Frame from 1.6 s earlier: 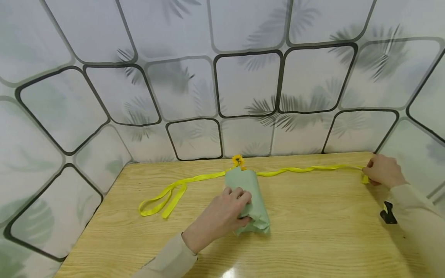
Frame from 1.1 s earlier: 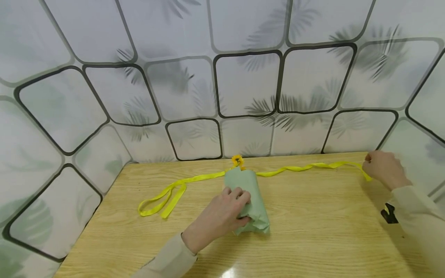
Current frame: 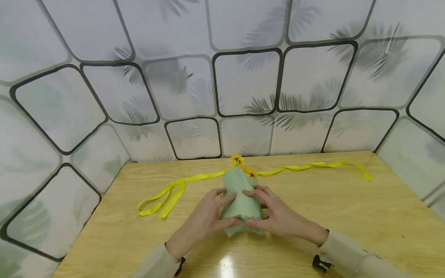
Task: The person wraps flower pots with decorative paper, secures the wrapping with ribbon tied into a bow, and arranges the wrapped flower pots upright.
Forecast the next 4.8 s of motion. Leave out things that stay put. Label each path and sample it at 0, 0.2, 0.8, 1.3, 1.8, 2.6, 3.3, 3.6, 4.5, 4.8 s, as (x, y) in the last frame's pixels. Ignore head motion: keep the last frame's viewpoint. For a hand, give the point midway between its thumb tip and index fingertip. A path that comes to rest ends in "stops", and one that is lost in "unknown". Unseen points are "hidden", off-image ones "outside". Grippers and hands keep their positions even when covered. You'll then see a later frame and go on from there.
sunflower bundle wrapped in green paper: (241, 195) (243, 195) (241, 180) (238, 166) (238, 169) (240, 182) (239, 191) stops
yellow ribbon: (219, 174) (219, 174) (219, 174) (219, 174) (219, 174) (205, 191) (204, 202) (207, 205) stops
left hand: (237, 208) (239, 207) (236, 194) (234, 175) (236, 175) (237, 192) (239, 204) (239, 203) (234, 209) (232, 203)
right hand: (243, 206) (245, 205) (245, 193) (244, 171) (244, 173) (246, 190) (244, 204) (243, 209) (237, 208) (236, 209)

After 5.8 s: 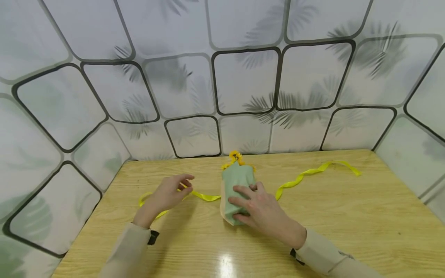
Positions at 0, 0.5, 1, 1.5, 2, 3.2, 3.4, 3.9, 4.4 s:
yellow ribbon: (216, 198) (216, 198) (215, 199) (214, 196) (215, 177) (225, 186) (225, 184) (238, 177) (238, 177)
left hand: (196, 186) (176, 208) (180, 204) (200, 174) (219, 156) (243, 166) (230, 175) (230, 208) (234, 210)

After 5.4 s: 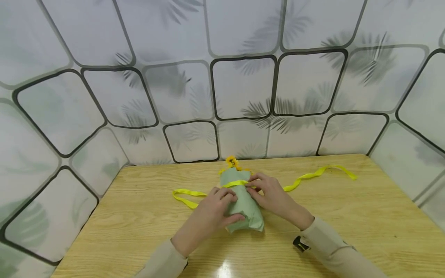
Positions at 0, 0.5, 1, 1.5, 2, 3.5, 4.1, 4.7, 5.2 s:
yellow ribbon: (237, 183) (237, 184) (241, 181) (249, 186) (251, 188) (254, 190) (249, 189) stops
right hand: (246, 188) (246, 189) (254, 183) (277, 183) (302, 181) (332, 185) (258, 191) (285, 194) (290, 198)

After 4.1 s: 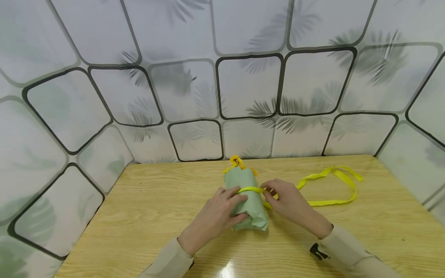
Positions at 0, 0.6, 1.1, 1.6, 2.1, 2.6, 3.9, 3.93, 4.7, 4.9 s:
right hand: (263, 191) (290, 194) (294, 198) (314, 171) (319, 161) (321, 143) (254, 189) (254, 192) (262, 196) (264, 195)

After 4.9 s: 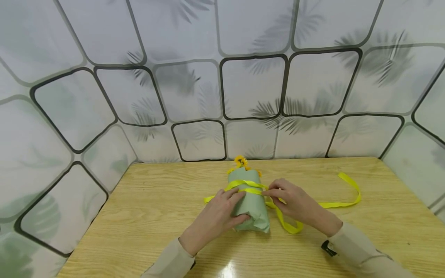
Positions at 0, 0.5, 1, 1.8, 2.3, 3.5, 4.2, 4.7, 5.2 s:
yellow ribbon: (252, 191) (246, 183) (246, 183) (240, 185) (239, 187) (238, 187) (242, 184) (241, 189) (241, 190)
left hand: (247, 205) (246, 204) (237, 196) (225, 190) (221, 195) (182, 190) (233, 185) (231, 189) (225, 194)
right hand: (267, 196) (249, 207) (245, 207) stops

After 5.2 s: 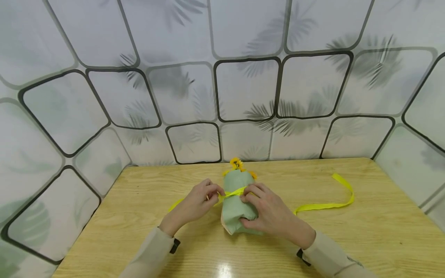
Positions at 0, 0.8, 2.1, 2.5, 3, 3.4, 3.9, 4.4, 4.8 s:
yellow ribbon: (236, 192) (235, 192) (237, 190) (242, 192) (244, 191) (250, 192) (248, 192) (246, 192) (244, 192)
left hand: (220, 196) (225, 195) (215, 203) (219, 205) (219, 201) (244, 196) (242, 198) (241, 198) (238, 196)
right hand: (241, 211) (240, 210) (246, 202) (259, 195) (261, 198) (257, 199) (256, 199) (256, 198) (254, 189)

